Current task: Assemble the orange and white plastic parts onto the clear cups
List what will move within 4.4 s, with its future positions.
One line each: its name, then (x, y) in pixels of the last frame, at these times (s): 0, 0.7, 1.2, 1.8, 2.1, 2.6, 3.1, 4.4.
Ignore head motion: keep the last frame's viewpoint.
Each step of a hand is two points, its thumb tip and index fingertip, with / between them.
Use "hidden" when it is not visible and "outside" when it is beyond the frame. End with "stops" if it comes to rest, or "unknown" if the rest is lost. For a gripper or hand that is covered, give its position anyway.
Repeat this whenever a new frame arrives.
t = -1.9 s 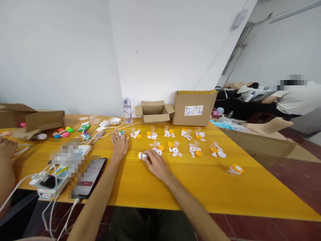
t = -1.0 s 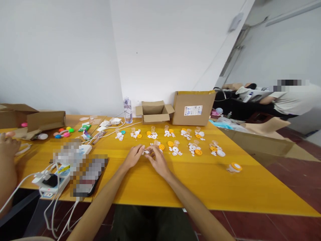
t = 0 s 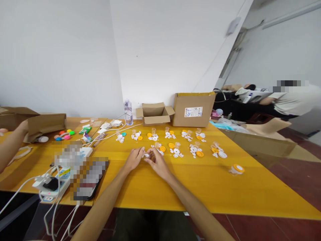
left hand: (144, 147)/(142, 157) (145, 147)/(143, 157) (145, 147)/(142, 157) (145, 146)/(141, 157) (144, 146)/(141, 157) (144, 146)/(140, 157) (144, 145)/(140, 157) (150, 154)/(151, 149)
right hand: (144, 158)/(146, 155) (143, 159)/(146, 155) (143, 158)/(146, 155) (144, 157)/(145, 155) (143, 158)/(146, 154) (144, 158)/(144, 156) (146, 158)/(145, 155) (148, 152)/(146, 147)

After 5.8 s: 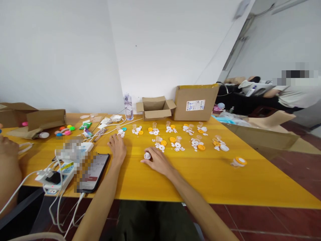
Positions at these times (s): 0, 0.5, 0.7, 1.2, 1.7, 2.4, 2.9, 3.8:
orange plastic cap: (147, 157) (147, 156) (149, 154) (150, 151) (150, 150) (150, 150) (150, 151) (145, 157)
round white plastic insert: (147, 155) (147, 154) (149, 152) (150, 150) (149, 149) (149, 150) (149, 150) (145, 155)
small white plastic piece: hidden (121, 135) hidden hidden hidden hidden hidden (146, 144)
left hand: (119, 145)/(122, 137) (122, 143)/(128, 134) (143, 144)/(145, 143) (147, 149)/(149, 151) (150, 147)/(148, 152) (149, 147)/(148, 152) (147, 144)/(148, 148) (147, 145)/(149, 142)
right hand: (141, 161)/(143, 155) (146, 160)/(142, 153) (146, 157)/(144, 150) (149, 154)/(148, 147) (147, 153)/(147, 149) (147, 153)/(146, 151) (147, 153)/(147, 150) (149, 147)/(148, 148)

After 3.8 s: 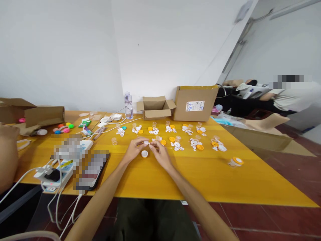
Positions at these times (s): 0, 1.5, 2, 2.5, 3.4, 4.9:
small white plastic piece: (146, 143) (148, 145) (136, 142) (130, 143) (118, 145) (118, 145)
left hand: (147, 144)/(149, 141) (151, 148)/(151, 145) (135, 143)/(139, 143) (131, 145)/(137, 143) (150, 146)/(151, 146) (151, 149)/(151, 146)
right hand: (148, 146)/(148, 147) (152, 142)/(152, 153) (150, 144)/(152, 150) (150, 145)/(149, 147) (149, 145)/(150, 145) (151, 145)/(153, 153)

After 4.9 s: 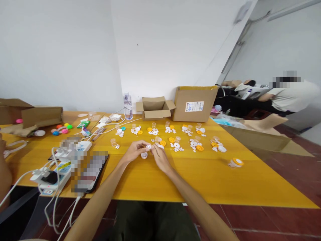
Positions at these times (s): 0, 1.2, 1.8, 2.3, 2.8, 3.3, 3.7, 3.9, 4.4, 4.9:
round white plastic insert: (144, 155) (144, 155) (144, 155) (144, 155) (144, 155) (143, 155) (144, 154) (145, 153) (147, 148) (146, 147)
small white plastic piece: (120, 135) (121, 135) (142, 143) (132, 144) (129, 144) (125, 144) (122, 144) stops
left hand: (151, 150)/(150, 147) (125, 142)/(131, 140) (141, 142)/(143, 144) (127, 144)/(133, 144) (129, 144)/(134, 145) (131, 144)/(137, 143) (140, 151)/(145, 148) (142, 152)/(146, 149) (149, 160)/(148, 150) (149, 155)/(149, 148)
right hand: (151, 146)/(152, 154) (149, 148)/(149, 151) (148, 149)/(147, 151) (147, 151)/(146, 152) (144, 153)/(144, 152) (141, 158)/(140, 155) (143, 156)/(143, 156) (143, 155)/(145, 157) (146, 149)/(147, 152) (149, 151)/(143, 151)

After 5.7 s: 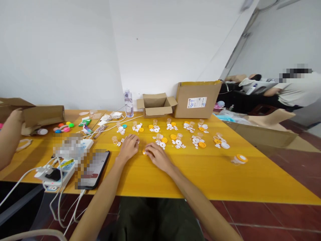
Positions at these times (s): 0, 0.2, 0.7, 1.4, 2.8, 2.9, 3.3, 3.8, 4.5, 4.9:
left hand: (136, 143)/(140, 144) (141, 145)/(145, 145) (150, 154)/(148, 151) (150, 155)/(146, 153) (149, 154)/(147, 151) stops
right hand: (146, 152)/(143, 155) (147, 152)/(144, 155) (149, 148)/(147, 151) (147, 149)/(143, 153) (149, 151)/(147, 152) stops

